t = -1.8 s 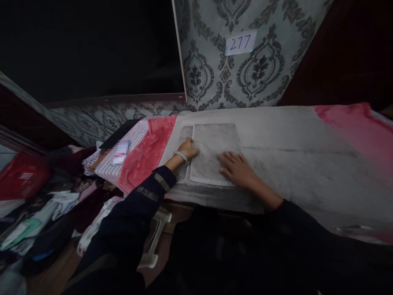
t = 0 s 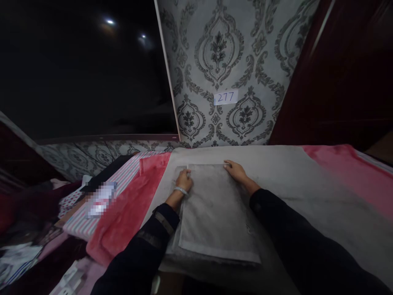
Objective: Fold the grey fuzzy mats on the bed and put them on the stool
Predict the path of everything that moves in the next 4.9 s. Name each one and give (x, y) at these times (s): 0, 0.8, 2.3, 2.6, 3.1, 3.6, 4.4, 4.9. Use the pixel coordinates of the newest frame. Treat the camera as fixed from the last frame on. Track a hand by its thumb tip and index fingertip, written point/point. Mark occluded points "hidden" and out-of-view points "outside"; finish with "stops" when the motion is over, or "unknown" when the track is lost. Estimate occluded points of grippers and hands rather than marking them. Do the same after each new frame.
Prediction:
small grey fuzzy mat: (212, 206) (212, 206) (211, 213) (210, 214) (208, 215) (211, 205) stops
left hand: (189, 181)/(191, 172) (185, 215)/(185, 192) (190, 228)/(182, 207) (190, 229)/(182, 204) (181, 236)/(188, 222) (222, 221)/(217, 196) (198, 201)/(202, 189) (203, 178)/(201, 169)
right hand: (226, 167)/(224, 163) (224, 167)/(223, 163) (195, 166)/(194, 166) (192, 165)/(192, 167) (190, 170)/(188, 170) (198, 179)/(193, 171) (192, 203)/(186, 191) (193, 238)/(183, 218)

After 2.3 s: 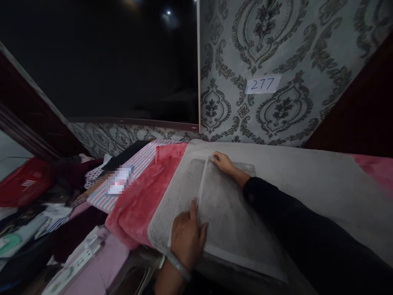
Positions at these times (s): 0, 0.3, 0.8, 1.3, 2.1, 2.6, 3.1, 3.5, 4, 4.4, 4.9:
left hand: (203, 223)/(196, 200) (204, 225)/(197, 197) (194, 230)/(201, 217) (241, 224)/(235, 195) (216, 199)/(220, 186) (220, 174)/(218, 163) (226, 173)/(224, 163) (256, 188)/(258, 176) (251, 185)/(253, 173) (213, 189)/(215, 174) (201, 196)/(199, 181)
right hand: (212, 159)/(210, 159) (209, 158)/(208, 160) (206, 163)/(204, 162) (215, 173)/(209, 165) (207, 199)/(201, 184) (208, 236)/(197, 213) (227, 272)/(215, 235) (232, 262)/(225, 231) (240, 282)/(230, 248) (204, 254)/(198, 225) (205, 260)/(196, 236)

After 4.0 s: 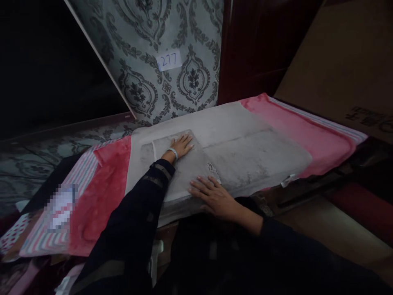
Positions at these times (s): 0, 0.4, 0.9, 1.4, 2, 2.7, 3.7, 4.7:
small grey fuzzy mat: (183, 168) (183, 168) (183, 168) (174, 171) (175, 166) (229, 182) (202, 149) (201, 163)
left hand: (192, 146)/(191, 138) (167, 163)/(166, 152) (159, 173)/(155, 164) (150, 195)/(148, 193) (139, 187)/(144, 184) (160, 170)/(169, 175) (166, 161)/(164, 160) (169, 179)/(169, 175)
right hand: (202, 205)/(189, 191) (174, 206)/(162, 192) (177, 211)/(164, 200) (169, 212)/(157, 194) (175, 190)/(158, 186) (278, 179)/(257, 176) (243, 143)/(238, 142) (222, 147)/(222, 136)

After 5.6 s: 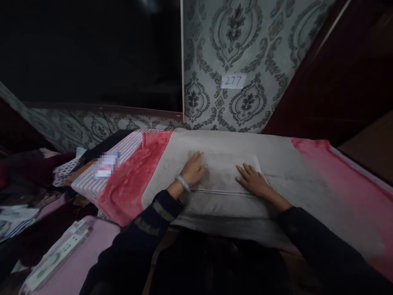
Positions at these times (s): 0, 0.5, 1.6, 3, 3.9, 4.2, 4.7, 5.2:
left hand: (204, 166)/(203, 154) (212, 170)/(206, 158) (214, 193)/(212, 177) (204, 202)/(203, 187) (201, 172)/(200, 160) (202, 172)/(201, 160) (205, 189)/(206, 174) (204, 188)/(204, 175)
right hand: (236, 175)/(236, 166) (215, 166)/(214, 157) (227, 184)/(227, 172) (202, 176)/(203, 164) (226, 160)/(227, 153) (246, 163)/(248, 156) (209, 183)/(207, 171) (256, 191)/(261, 180)

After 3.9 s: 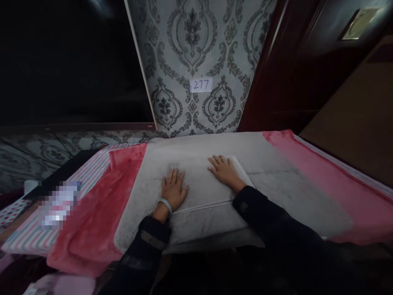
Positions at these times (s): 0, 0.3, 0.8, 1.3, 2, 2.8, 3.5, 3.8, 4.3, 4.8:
left hand: (185, 186)/(182, 173) (186, 186)/(183, 172) (192, 206)/(190, 189) (190, 206)/(189, 189) (179, 246)/(185, 211) (183, 225)/(183, 202) (190, 231)/(188, 210) (190, 231)/(187, 210) (189, 228)/(187, 209) (171, 224)/(176, 204)
right hand: (208, 168)/(208, 159) (228, 167)/(229, 159) (195, 199)/(190, 184) (243, 196)/(245, 182) (253, 220)/(249, 194) (230, 211)/(219, 190) (168, 184)/(166, 171) (167, 175)/(167, 166) (190, 190)/(188, 177) (253, 200)/(247, 185)

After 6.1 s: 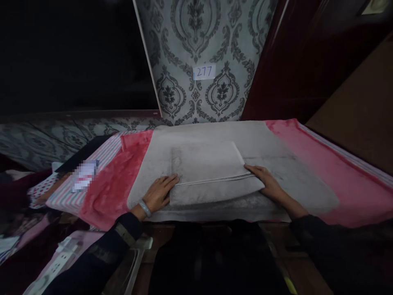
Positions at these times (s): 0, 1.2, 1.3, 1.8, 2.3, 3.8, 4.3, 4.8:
left hand: (166, 196)/(181, 179) (178, 150)/(175, 150) (180, 149)/(176, 145) (197, 160)/(193, 151) (197, 159)/(193, 150) (195, 198)/(193, 182) (197, 200)/(197, 186) (195, 202)/(199, 192)
right hand: (251, 181)/(244, 167) (242, 153)/(239, 151) (238, 150)/(236, 146) (206, 161)/(207, 151) (237, 158)/(238, 151) (200, 189)/(195, 176) (179, 171)/(178, 160) (176, 154)/(179, 147)

